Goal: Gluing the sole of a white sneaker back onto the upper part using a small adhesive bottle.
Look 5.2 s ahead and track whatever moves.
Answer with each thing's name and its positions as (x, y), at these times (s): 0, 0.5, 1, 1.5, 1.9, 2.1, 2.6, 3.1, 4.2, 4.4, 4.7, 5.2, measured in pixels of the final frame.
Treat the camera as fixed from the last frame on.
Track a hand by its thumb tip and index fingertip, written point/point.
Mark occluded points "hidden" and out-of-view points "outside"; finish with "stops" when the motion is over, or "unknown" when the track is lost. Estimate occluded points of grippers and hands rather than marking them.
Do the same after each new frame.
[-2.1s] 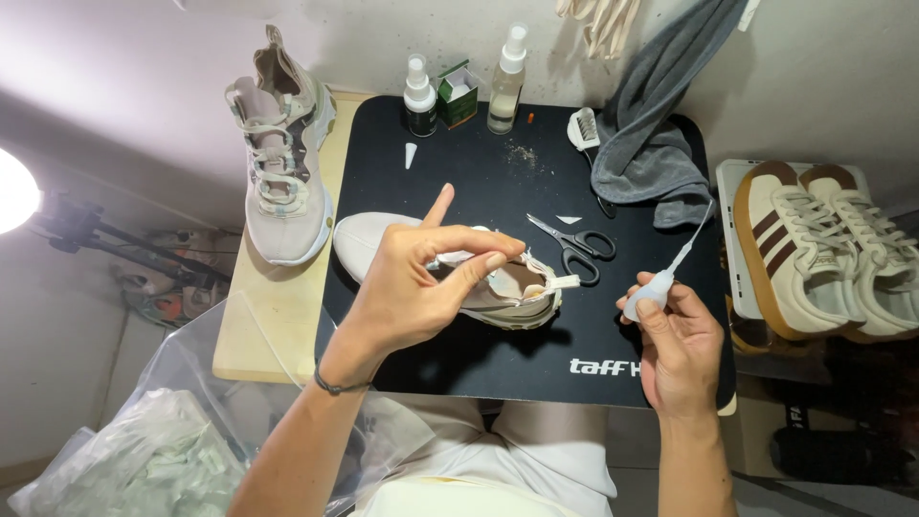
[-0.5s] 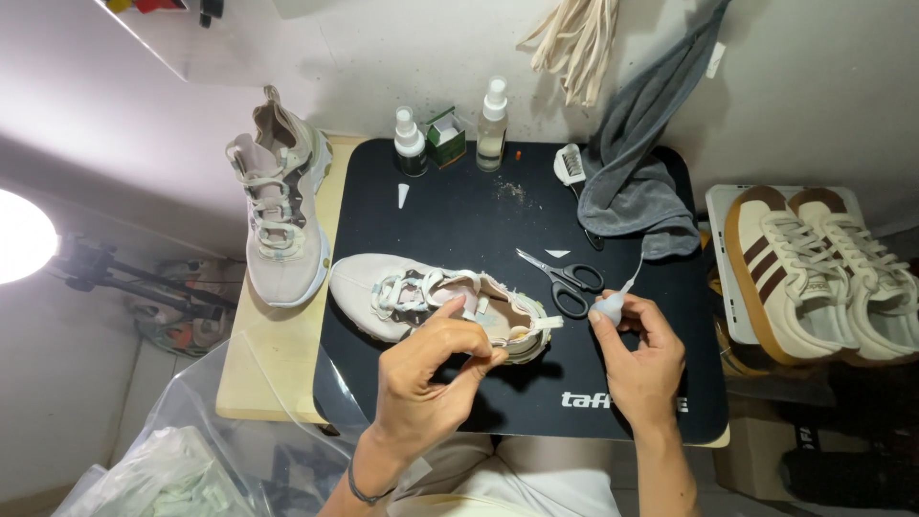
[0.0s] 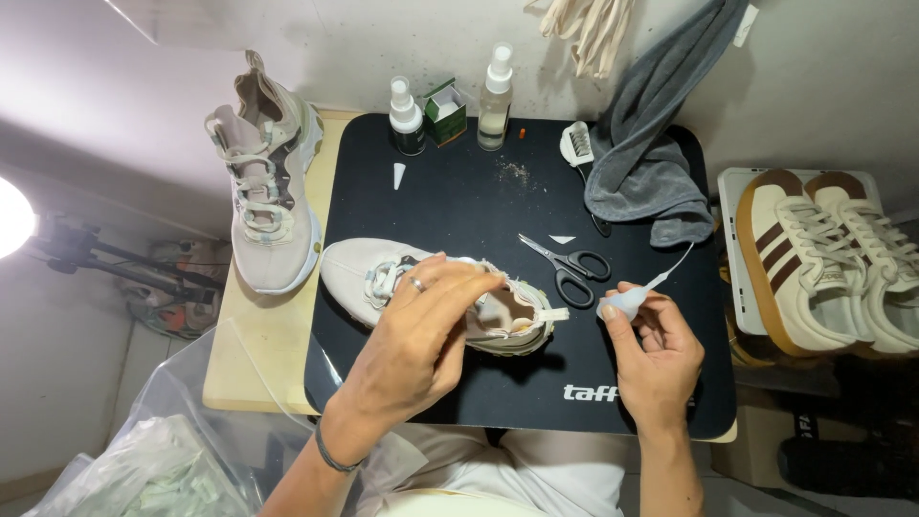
small glue bottle with long nozzle: (626, 302) (638, 303) (642, 330) (646, 325) (650, 332) (654, 339) (642, 344) (634, 339) (634, 328) (634, 328) (635, 326) (633, 320)
left hand: (447, 319)/(495, 279) (505, 316)/(484, 322) (496, 296)/(478, 317) (492, 326)/(500, 328) (493, 322)/(504, 322) stops
right hand: (607, 309)/(619, 291) (620, 313)/(624, 293) (641, 347)/(651, 323) (650, 335)/(652, 307) (651, 337)/(669, 299) (654, 344)/(675, 318) (642, 345)/(660, 327) (634, 340)/(645, 324) (636, 328)/(645, 314) (637, 326)/(645, 313) (637, 324)/(646, 311) (635, 324)/(649, 305)

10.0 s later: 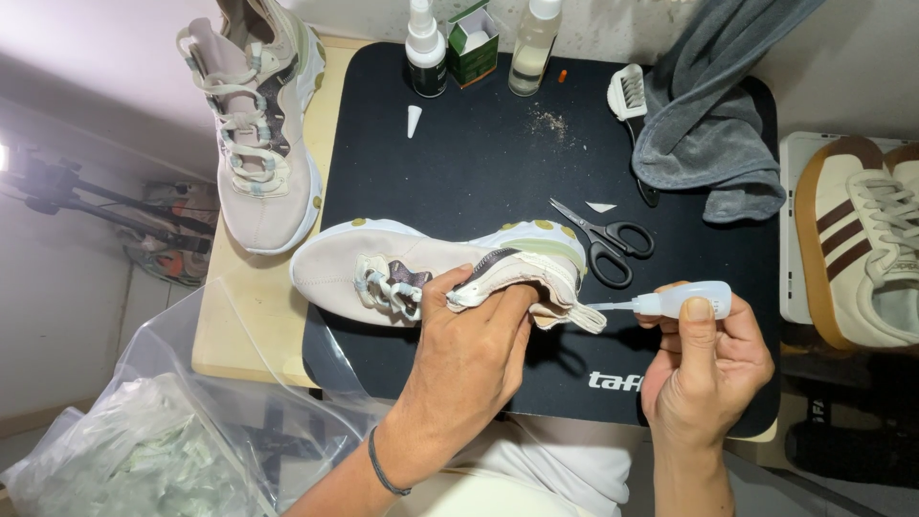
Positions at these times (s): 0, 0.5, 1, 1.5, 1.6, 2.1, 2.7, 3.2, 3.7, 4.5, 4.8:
right hand: (694, 301)/(680, 297) (705, 302)/(691, 300) (699, 301)/(683, 299) (695, 302)/(680, 300) (695, 303)/(680, 301) (693, 307)/(679, 302) (696, 307)/(686, 301) (700, 309)/(694, 303) stops

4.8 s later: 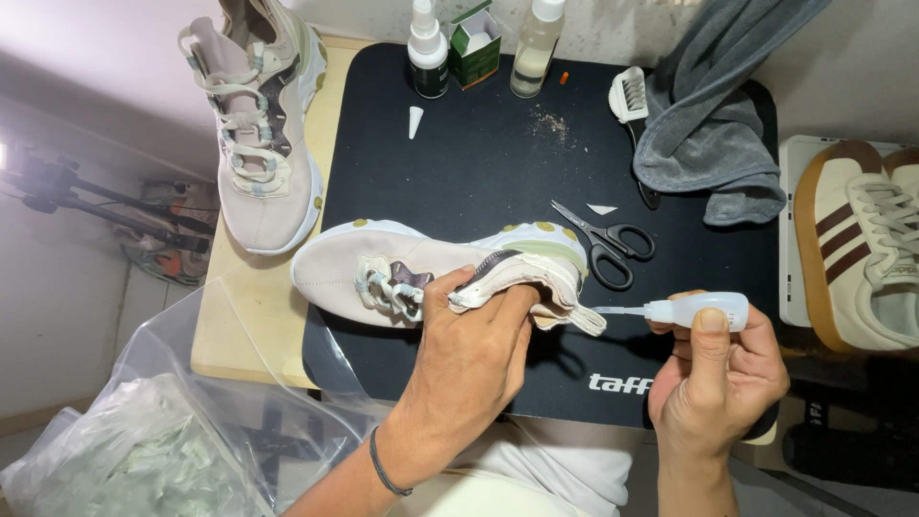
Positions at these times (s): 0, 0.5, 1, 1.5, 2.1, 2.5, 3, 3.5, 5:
white and beige sneaker: (435, 273) (434, 269) (438, 267) (444, 264) (444, 260) (442, 259) (440, 257) (440, 257) (509, 265)
small glue bottle with long nozzle: (699, 310) (707, 300) (722, 300) (729, 297) (699, 285) (704, 265) (697, 261) (693, 262) (719, 271)
left hand: (518, 312)/(535, 307) (520, 311)/(535, 308) (533, 302)/(535, 297) (540, 288)/(517, 302) (536, 295)/(517, 296) (536, 295)/(516, 298) (541, 296)/(529, 285) (537, 299)/(527, 285) (546, 297)/(506, 303)
right hand: (707, 310)/(700, 304) (724, 301)/(702, 299) (745, 301)/(734, 296) (749, 304)/(732, 289) (711, 303)/(718, 272) (705, 277)/(708, 254) (691, 271)/(720, 258) (675, 268)/(718, 258) (576, 268)/(593, 180)

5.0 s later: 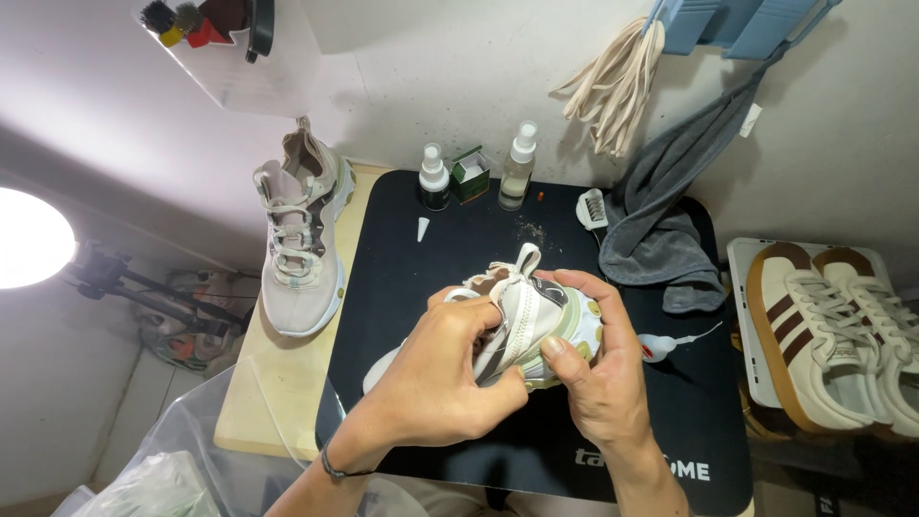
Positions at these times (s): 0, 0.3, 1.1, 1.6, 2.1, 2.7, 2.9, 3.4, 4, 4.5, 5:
white and beige sneaker: (495, 342) (497, 354) (498, 354) (502, 361) (495, 349) (465, 347) (467, 352) (464, 330) (469, 337) (476, 342) (478, 345)
left hand: (522, 366)/(492, 370) (517, 331)/(492, 360) (514, 334)/(483, 371) (534, 334)/(499, 378) (520, 331)/(482, 367) (488, 321)/(474, 352) (495, 326)/(470, 361) (489, 295)/(480, 333) (485, 287)/(472, 338) (497, 292)/(484, 342) (501, 300)/(487, 355)
right hand: (545, 344)/(557, 279) (543, 332)/(555, 270) (539, 353)/(545, 283) (540, 359)/(557, 291) (541, 341)/(558, 281) (523, 317)/(533, 263) (527, 326)/(542, 273) (523, 290)/(529, 245) (518, 314)/(530, 260) (519, 328)/(540, 265) (528, 331)/(540, 270)

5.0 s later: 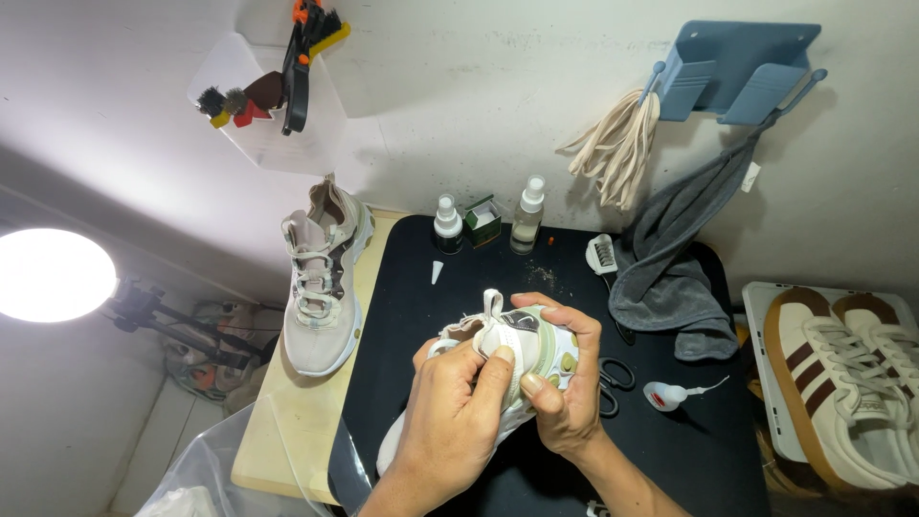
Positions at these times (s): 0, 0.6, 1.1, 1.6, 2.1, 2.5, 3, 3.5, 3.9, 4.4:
white and beige sneaker: (482, 391) (488, 396) (488, 395) (485, 395) (479, 399) (480, 396) (482, 398) (478, 379) (472, 371) (473, 372)
left hand: (505, 348)/(492, 401) (519, 358)/(508, 403) (517, 364)/(515, 399) (530, 396)/(520, 401) (528, 403)/(522, 398) (531, 405)/(521, 391) (535, 395)/(525, 382) (524, 398)/(503, 409) (534, 412)/(518, 399) (553, 405)/(531, 404)
right hand: (531, 378)/(544, 318) (540, 376)/(547, 322) (543, 371)/(549, 320) (545, 374)/(550, 327) (544, 380)/(550, 331) (550, 371)/(550, 326) (561, 364)/(553, 328) (579, 351)/(547, 296) (591, 340)/(539, 303) (590, 344)/(546, 308)

